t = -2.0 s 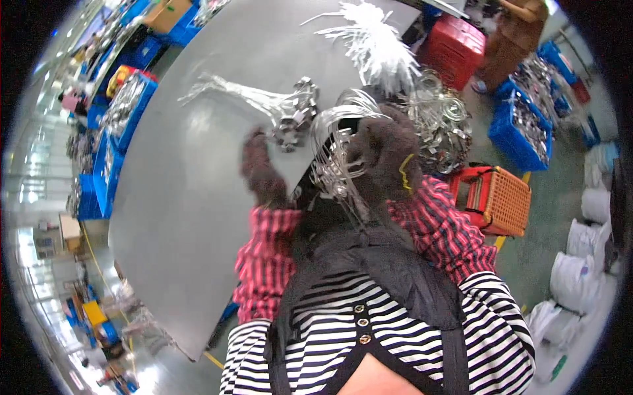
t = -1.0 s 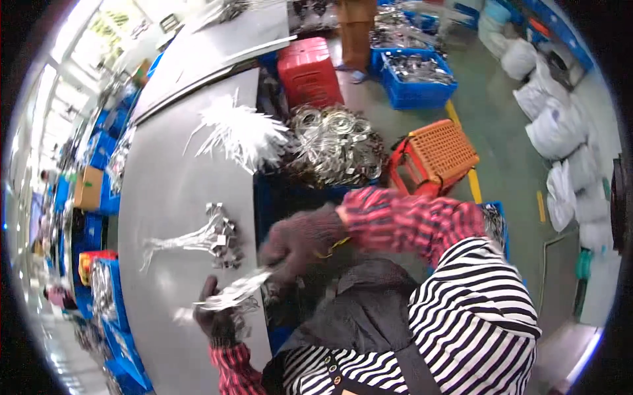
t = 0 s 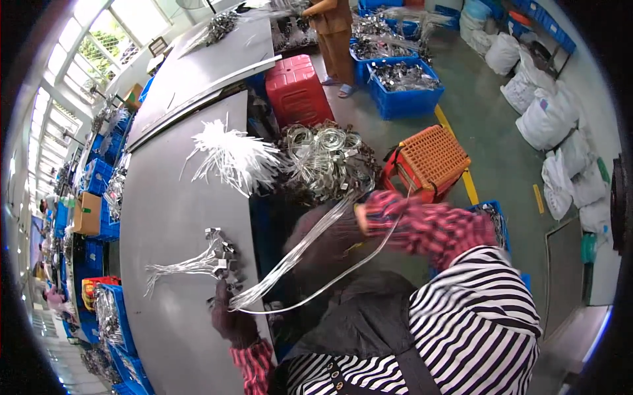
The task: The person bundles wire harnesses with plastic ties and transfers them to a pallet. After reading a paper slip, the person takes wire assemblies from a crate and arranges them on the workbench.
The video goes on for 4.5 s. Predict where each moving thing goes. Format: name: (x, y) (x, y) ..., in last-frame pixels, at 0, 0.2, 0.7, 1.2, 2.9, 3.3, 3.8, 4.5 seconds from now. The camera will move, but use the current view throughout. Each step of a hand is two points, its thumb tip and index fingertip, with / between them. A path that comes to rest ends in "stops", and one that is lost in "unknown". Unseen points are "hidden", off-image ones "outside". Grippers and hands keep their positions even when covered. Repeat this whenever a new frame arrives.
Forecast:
silver wire bundle with connectors: (289, 259) (288, 248) (233, 219) (253, 230) (181, 245) (223, 250) hidden hidden
left hand: (229, 292)/(224, 281) (248, 290)/(239, 276) (245, 270)/(241, 260) (311, 285)/(307, 273) (178, 309)/(174, 303) (252, 212)/(251, 205) (433, 188)/(433, 172) (445, 174)/(442, 157)
right hand: (307, 257)/(297, 256) (335, 211)/(329, 208) (251, 254)/(247, 226) (286, 279)/(283, 278) (210, 259)/(209, 248) (369, 264)/(367, 261) (459, 274)/(458, 275) (456, 262)/(458, 265)

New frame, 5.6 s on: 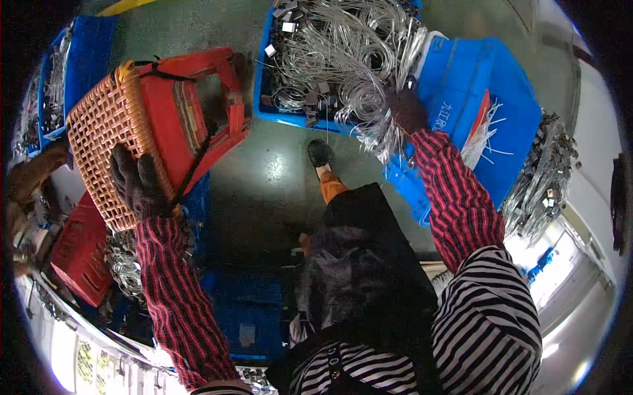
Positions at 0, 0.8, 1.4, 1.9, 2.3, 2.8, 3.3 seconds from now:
silver wire bundle with connectors: (394, 104) (400, 115) (384, 144) (386, 159) (382, 169) (379, 171) (387, 161)
left hand: (149, 155)/(123, 144) (152, 161)/(126, 146) (148, 163)/(130, 151) (308, 99)/(299, 78) (374, 107)/(359, 92) (349, 100)/(340, 90) (352, 146)/(357, 135)
right hand: (390, 95)/(397, 95) (396, 111)/(401, 106) (394, 134)/(390, 139) (400, 147)/(394, 151) (385, 164)/(384, 163) (382, 163)/(378, 162) (399, 147)/(393, 147)

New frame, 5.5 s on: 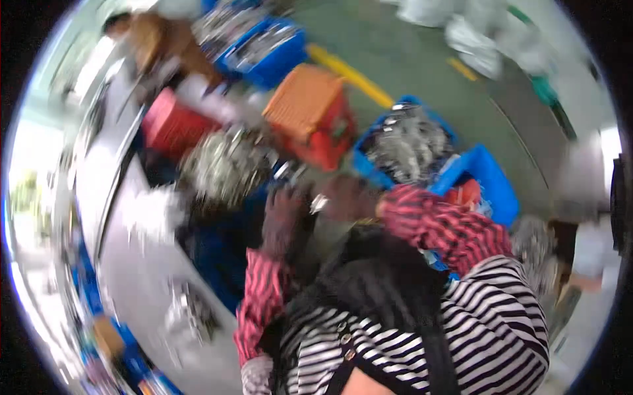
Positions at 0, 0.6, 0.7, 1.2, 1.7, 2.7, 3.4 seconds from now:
silver wire bundle with connectors: (316, 202) (246, 292) (233, 249) (202, 261) (193, 240) (208, 253) (195, 246)
left hand: (295, 208)/(293, 190) (231, 260)/(222, 270) (227, 271)/(223, 280) (225, 245)/(207, 231) (221, 200)/(206, 191) (213, 273)/(219, 266) (211, 246)/(215, 240)
right hand: (325, 209)/(328, 198) (249, 326)/(236, 312) (239, 286)/(228, 274) (198, 237)/(213, 242) (180, 250)/(180, 260) (218, 229)/(232, 240) (247, 247)/(236, 248)

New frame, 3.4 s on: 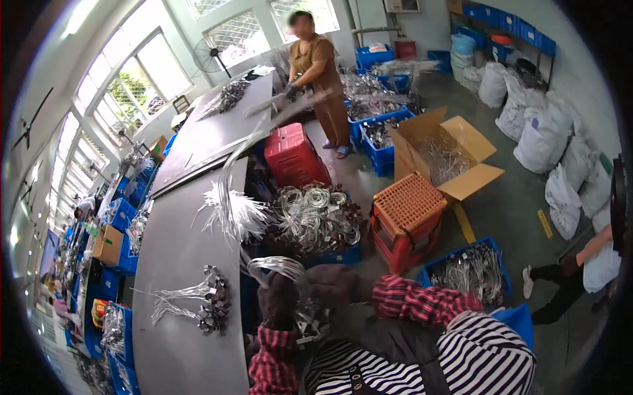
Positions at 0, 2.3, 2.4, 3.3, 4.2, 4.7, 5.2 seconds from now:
silver wire bundle with connectors: (272, 267) (168, 307) (145, 324) (177, 382) (206, 338) (216, 363) (228, 375)
left hand: (281, 274)/(286, 272) (172, 314)/(169, 306) (161, 321)/(162, 317) (201, 374)/(199, 366) (219, 352)/(221, 352) (248, 332)/(245, 332) (266, 352)/(269, 353)
right hand: (316, 294)/(304, 290) (340, 180)/(345, 177) (341, 175)/(347, 176) (179, 370)/(168, 361) (184, 353)/(182, 351) (217, 372)/(209, 366) (239, 369)/(241, 367)

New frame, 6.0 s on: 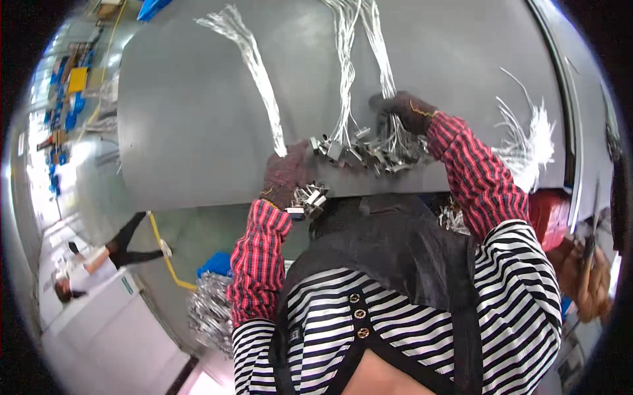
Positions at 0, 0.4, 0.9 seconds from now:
silver wire bundle with connectors: (386, 79) (362, 73) (365, 67)
silver wire bundle with connectors: (345, 89) (337, 77) (354, 65)
silver wire bundle with connectors: (269, 104) (273, 99) (228, 114)
left hand: (303, 152)/(307, 149) (314, 145)/(315, 145) (272, 135)/(285, 132)
right hand: (379, 111)/(376, 113) (358, 83)/(337, 84) (342, 77)/(341, 73)

